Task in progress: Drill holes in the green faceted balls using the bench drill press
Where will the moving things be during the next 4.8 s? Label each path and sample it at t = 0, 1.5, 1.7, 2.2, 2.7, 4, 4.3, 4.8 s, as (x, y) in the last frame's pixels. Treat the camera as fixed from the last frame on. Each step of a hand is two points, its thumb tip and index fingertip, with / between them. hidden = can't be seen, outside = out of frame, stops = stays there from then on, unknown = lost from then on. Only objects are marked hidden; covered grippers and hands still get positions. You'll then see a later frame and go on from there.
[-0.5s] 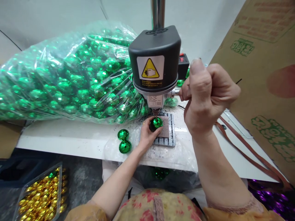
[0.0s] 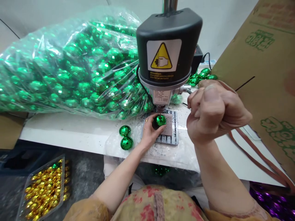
green faceted ball: (159, 121) (158, 124) (171, 173) hidden hidden hidden hidden hidden
green faceted ball: (126, 143) (126, 143) (126, 143) (128, 144) (151, 123) (160, 120) stops
drill press feed lever: (189, 90) (194, 88) (192, 90) (192, 91) (198, 87) (196, 87) (192, 89) (191, 92)
left hand: (165, 124)/(159, 115) (164, 128)/(156, 119) (179, 181)/(173, 162) (130, 147)/(130, 138) (154, 125)/(148, 116) (163, 125)/(159, 114) stops
right hand: (208, 90)/(208, 120) (219, 45)/(221, 90) (225, 41)/(220, 88) (232, 44)/(220, 87) (229, 39)/(219, 87) (217, 66)/(212, 105) (210, 87)/(208, 117) (201, 103)/(207, 124)

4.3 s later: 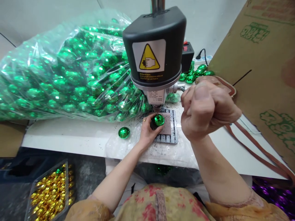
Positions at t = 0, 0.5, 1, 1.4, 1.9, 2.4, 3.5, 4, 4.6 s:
green faceted ball: (158, 120) (158, 120) (157, 121) (157, 123) (160, 185) hidden hidden hidden hidden
green faceted ball: (124, 133) (124, 133) (124, 133) (124, 133) (124, 133) (134, 135) (159, 120) stops
left hand: (162, 125)/(157, 114) (162, 125)/(157, 115) (162, 125)/(157, 115) (161, 124)/(155, 115) (162, 179)/(160, 166) (135, 136)/(136, 130) (163, 126)/(157, 115) stops
right hand: (199, 86)/(201, 115) (192, 101)/(201, 122) (188, 109)/(197, 124) (204, 62)/(200, 101) (208, 43)/(207, 88) (208, 46)/(209, 91) (211, 49)/(205, 90) (201, 78)/(202, 110) (194, 97)/(199, 120)

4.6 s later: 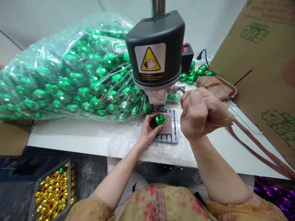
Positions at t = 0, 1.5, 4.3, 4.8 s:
green faceted ball: (159, 120) (179, 180) hidden hidden
drill press feed lever: (183, 90) (188, 82) hidden hidden
left hand: (165, 124)/(158, 115) (173, 183)/(174, 174) (198, 93)/(189, 84) (200, 95)/(190, 87)
right hand: (192, 96)/(199, 118) (205, 33)/(202, 83) (183, 53)/(168, 81) (193, 49)/(178, 75)

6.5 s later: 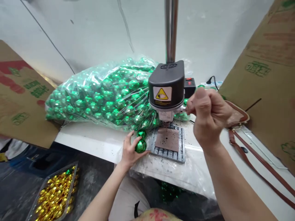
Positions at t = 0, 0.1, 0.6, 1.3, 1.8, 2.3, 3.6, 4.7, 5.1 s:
green faceted ball: (141, 146) (140, 149) (136, 144) (156, 137) (160, 134) (166, 135) (167, 135) (167, 135) (172, 198)
drill press feed lever: (187, 109) (185, 110) (181, 110) (184, 111) (185, 110) (186, 110) (184, 112) (184, 112) (182, 115)
left hand: (147, 149)/(141, 138) (148, 152)/(140, 140) (142, 147)/(140, 140) (156, 136)/(154, 129) (163, 137)/(158, 128) (169, 139)/(164, 129) (171, 139)/(166, 129) (171, 139)/(166, 129) (177, 210)/(175, 190)
right hand: (199, 91)/(194, 111) (199, 92)/(194, 111) (198, 93)/(193, 110) (201, 90)/(197, 110) (202, 91)/(197, 111) (202, 90)/(196, 110) (190, 116)/(198, 134) (184, 116)/(186, 124) (194, 87)/(199, 110)

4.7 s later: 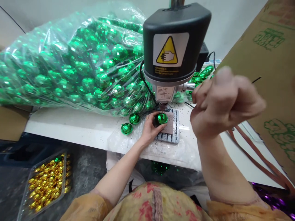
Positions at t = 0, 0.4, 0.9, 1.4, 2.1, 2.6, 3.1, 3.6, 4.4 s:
green faceted ball: (161, 119) (167, 177) hidden hidden hidden hidden hidden hidden hidden
green faceted ball: (126, 128) (126, 128) (126, 129) (152, 120) (159, 118) (162, 118) stops
drill press feed lever: (193, 88) (197, 89) (197, 89) (197, 87) (201, 85) (200, 85) (195, 88) (194, 89) (197, 85)
left hand: (166, 123)/(160, 113) (170, 186)/(169, 170) (131, 133)/(131, 124) (156, 123)/(151, 113) (161, 122)/(157, 112) (165, 122)/(162, 111) stops

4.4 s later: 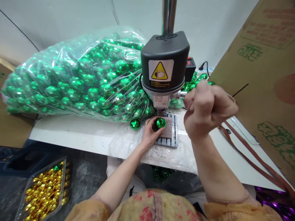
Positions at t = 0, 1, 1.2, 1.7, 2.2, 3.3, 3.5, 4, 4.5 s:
green faceted ball: (160, 123) (162, 169) (162, 169) hidden hidden hidden hidden hidden hidden
green faceted ball: (135, 124) (135, 124) (136, 124) (145, 125) (153, 122) (161, 124) stops
left hand: (164, 127)/(159, 117) (138, 134)/(138, 127) (136, 131)/(136, 123) (145, 126)/(144, 119) (152, 121)/(149, 116) (164, 127)/(159, 117) stops
right hand: (197, 87)/(197, 112) (209, 63)/(204, 95) (210, 65)/(202, 95) (210, 66)/(202, 96) (209, 68)/(202, 96) (200, 85)/(200, 113) (198, 95)/(200, 118) (192, 106)/(198, 125) (187, 113)/(194, 127)

